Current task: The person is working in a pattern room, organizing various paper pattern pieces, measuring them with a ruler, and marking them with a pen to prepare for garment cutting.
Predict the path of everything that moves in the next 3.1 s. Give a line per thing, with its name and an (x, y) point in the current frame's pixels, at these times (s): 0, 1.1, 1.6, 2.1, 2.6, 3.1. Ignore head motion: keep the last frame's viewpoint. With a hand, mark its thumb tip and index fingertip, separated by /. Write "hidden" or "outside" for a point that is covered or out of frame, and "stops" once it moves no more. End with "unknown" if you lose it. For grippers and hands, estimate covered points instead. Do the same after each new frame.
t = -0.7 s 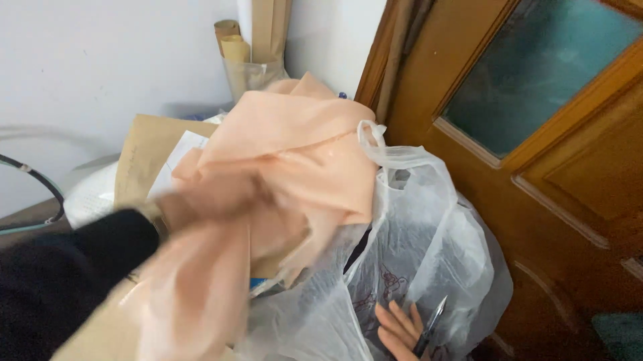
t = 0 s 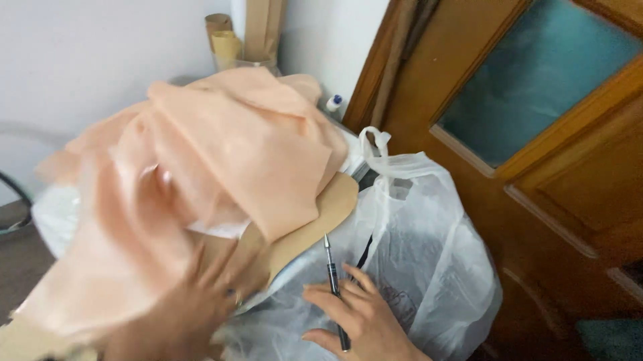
peach fabric: (191, 170) (157, 143) stops
black pen: (336, 291) (372, 168) (374, 192) (376, 190) (376, 180) (385, 161)
blue folder with stacked paper patterns: (266, 241) (246, 174) (241, 177) (243, 172) (243, 168) (242, 176)
clear plastic sleeve of white printed papers: hidden (320, 173) (320, 173) (323, 174) (318, 177) (326, 159)
left hand: (224, 302)/(258, 259) (185, 208)/(189, 189) (183, 210)/(172, 205) (184, 205)/(189, 183) (189, 208)/(181, 209) (185, 214)/(170, 216)
right hand: (303, 332)/(302, 298) (425, 151)/(376, 169) (388, 163)/(375, 172) (374, 152)/(374, 160) (348, 141)/(362, 148) (363, 118)/(376, 129)

